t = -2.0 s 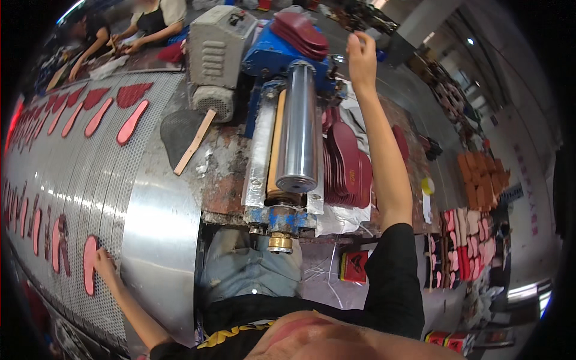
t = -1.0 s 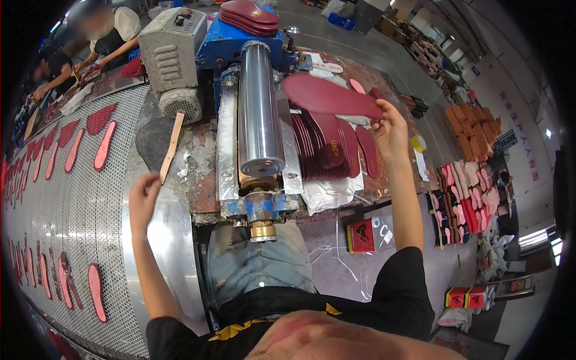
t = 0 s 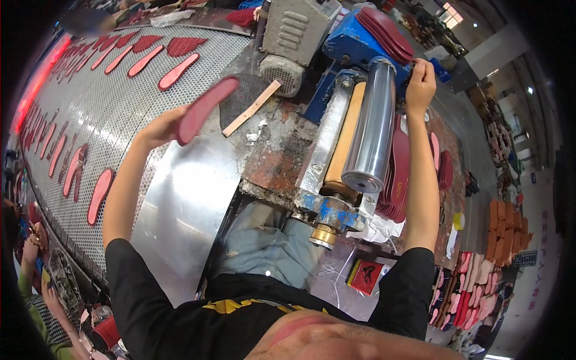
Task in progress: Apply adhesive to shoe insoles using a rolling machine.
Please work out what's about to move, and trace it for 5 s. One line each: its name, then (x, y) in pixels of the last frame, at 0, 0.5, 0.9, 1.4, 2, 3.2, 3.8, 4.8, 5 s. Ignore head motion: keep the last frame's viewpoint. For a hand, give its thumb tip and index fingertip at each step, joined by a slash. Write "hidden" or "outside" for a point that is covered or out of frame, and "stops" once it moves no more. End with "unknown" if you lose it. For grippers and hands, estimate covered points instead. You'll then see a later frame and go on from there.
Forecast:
maroon insole with pink underside: (206, 109) (186, 101) (212, 80) (178, 76) stops
maroon insole with pink underside: hidden hidden hidden hidden hidden (418, 166) (325, 115) (95, 216) (95, 211)
left hand: (184, 112)/(199, 110) (161, 103)/(165, 107) (194, 86)/(189, 90) (211, 121)/(205, 123) (214, 119)/(209, 121) (240, 100)/(245, 92) (273, 132)/(297, 85) (95, 200)/(100, 195) (96, 202)/(103, 199)
right hand: (421, 63)/(417, 61) (423, 66)/(420, 63) (422, 63)/(417, 60) (423, 65)/(419, 63) (429, 75)/(428, 67) (439, 203)/(444, 180) (425, 77)/(427, 73) (432, 69)/(418, 72) (434, 70)/(417, 72)

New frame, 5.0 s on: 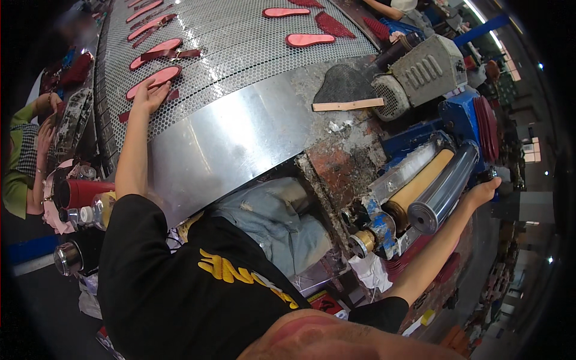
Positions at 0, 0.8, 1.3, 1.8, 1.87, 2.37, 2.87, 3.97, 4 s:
maroon insole with pink underside: (153, 82) (166, 76) (157, 83) (167, 61) stops
maroon shoe strap: (164, 99) (164, 99) (164, 99) (157, 108) (164, 109) (165, 87) stops
maroon insole with pink underside: hidden hidden hidden hidden (493, 131) (485, 123) (498, 126) (375, 118) (368, 111)
left hand: (153, 79)/(162, 81) (164, 72)/(156, 71) (160, 86)/(153, 83) (174, 87)/(166, 84) (181, 83)/(175, 79) (304, 112)/(298, 117) (310, 121)/(303, 123) (350, 109)/(382, 97) (340, 105)/(369, 94)
right hand: (499, 178)/(485, 171) (500, 185)/(488, 178) (500, 179)/(487, 172) (499, 180)/(487, 172) (499, 180)/(487, 174) (495, 138)/(503, 144) (502, 152)/(509, 147) (499, 169)/(495, 166) (498, 170)/(493, 168)

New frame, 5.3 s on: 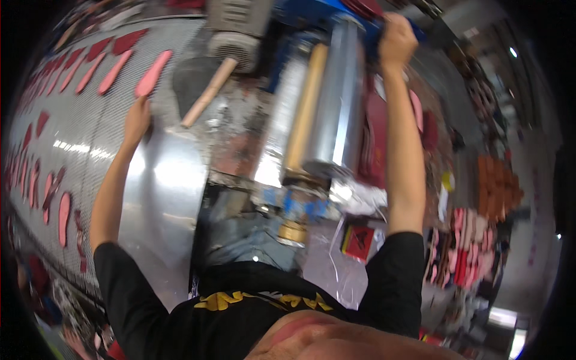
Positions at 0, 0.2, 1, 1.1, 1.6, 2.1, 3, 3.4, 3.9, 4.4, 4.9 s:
maroon insole with pink underside: (153, 74) (129, 75) stops
maroon insole with pink underside: hidden (377, 127) (412, 133) (401, 139) (319, 113) (153, 184) (86, 236) (80, 241) (59, 235) stops
left hand: (149, 99)/(147, 101) (155, 117)/(152, 119) (159, 103)/(163, 101) (185, 84)/(192, 77) (231, 131)/(259, 71) (162, 185)/(163, 158) (89, 234)/(92, 226) (97, 207)/(101, 206) (176, 142)/(178, 145) (189, 150)/(188, 149) (190, 150)/(189, 150)
right hand: (394, 16)/(391, 13) (390, 22)/(389, 21) (418, 172)/(424, 149) (416, 171)/(422, 143) (400, 41)/(406, 32) (391, 11)/(382, 10) (393, 13)/(381, 14) (394, 12)/(380, 12) (400, 17)/(387, 17) stops

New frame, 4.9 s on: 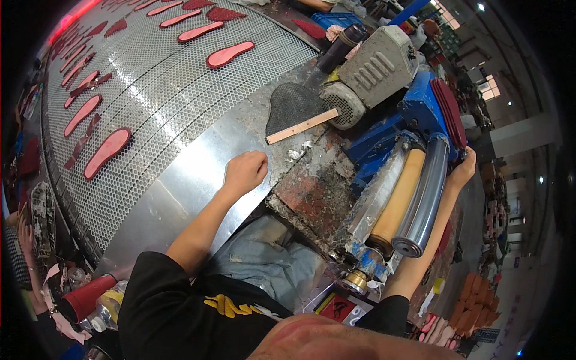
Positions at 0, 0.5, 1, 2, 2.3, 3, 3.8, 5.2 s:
maroon insole with pink underside: (452, 112) (452, 112) (452, 112) (446, 225) (413, 207) (247, 98) (243, 73) (236, 55)
left hand: (264, 165)/(263, 164) (262, 166)/(260, 165) (262, 164)/(261, 164) (274, 155)/(277, 150) (371, 184)/(397, 152) (219, 101)/(234, 99) (229, 69)/(225, 77) (233, 113)/(224, 111)
right hand: (471, 152)/(463, 146) (469, 150)/(460, 144) (468, 144)/(459, 141) (465, 249)/(465, 244) (442, 225)/(439, 217) (469, 148)/(461, 143) (470, 153)/(461, 148) (460, 167)/(463, 165)

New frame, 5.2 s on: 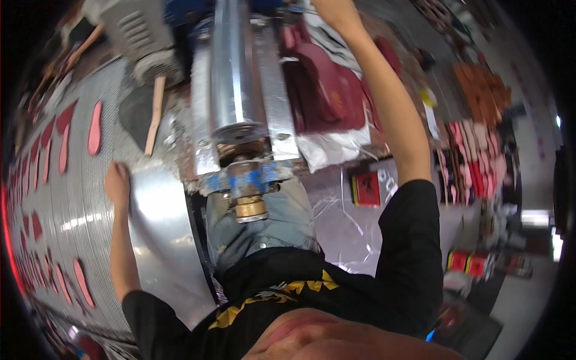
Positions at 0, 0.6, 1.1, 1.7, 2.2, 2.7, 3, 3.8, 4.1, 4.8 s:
maroon insole with pink underside: (324, 79) (333, 74) (310, 74) (186, 90) (111, 214) (101, 274) (99, 275) (92, 266) (94, 266) (86, 280)
maroon insole with pink underside: outside outside outside outside outside outside outside outside outside (245, 64)
left hand: (122, 162)/(118, 168) (122, 156)/(118, 161) (174, 89)/(173, 53) (172, 126)/(167, 75) (104, 225)/(105, 215) (101, 280)/(103, 272) (101, 280)/(100, 272) (85, 257)/(83, 262) (90, 258)/(84, 262) (180, 126)/(183, 58)
right hand: outside (343, 97)/(356, 87) (348, 88)/(339, 64) outside outside outside outside outside outside (334, 27)/(331, 22)

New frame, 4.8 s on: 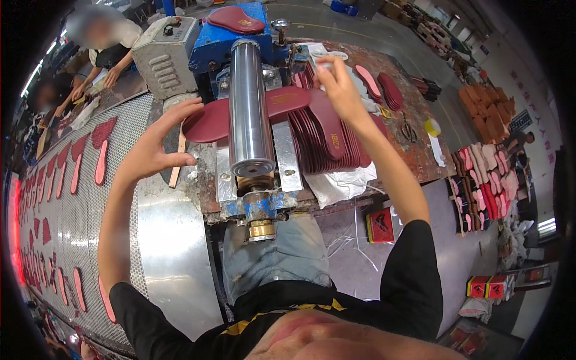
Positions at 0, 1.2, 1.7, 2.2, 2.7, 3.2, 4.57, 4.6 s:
maroon insole with pink underside: (248, 112) (132, 201) (137, 153) (125, 154) stops
maroon insole with pink underside: (328, 124) (328, 124) (328, 124) (328, 124) (323, 112) (315, 110) (124, 297) (124, 299)
left hand: (198, 162)/(199, 106) (110, 221)/(117, 219) (120, 170)/(124, 171) (147, 188)/(144, 193) (147, 185)/(144, 190) (162, 150)/(164, 138) (120, 290)/(120, 282) (121, 295)/(122, 288)
right hand: (321, 69)/(319, 65) (279, 17)/(279, 19) (275, 18)/(278, 19) (282, 29)/(289, 23) (326, 135)/(343, 123) (352, 122)/(347, 97) (289, 11)/(282, 16) (286, 12)/(278, 17)

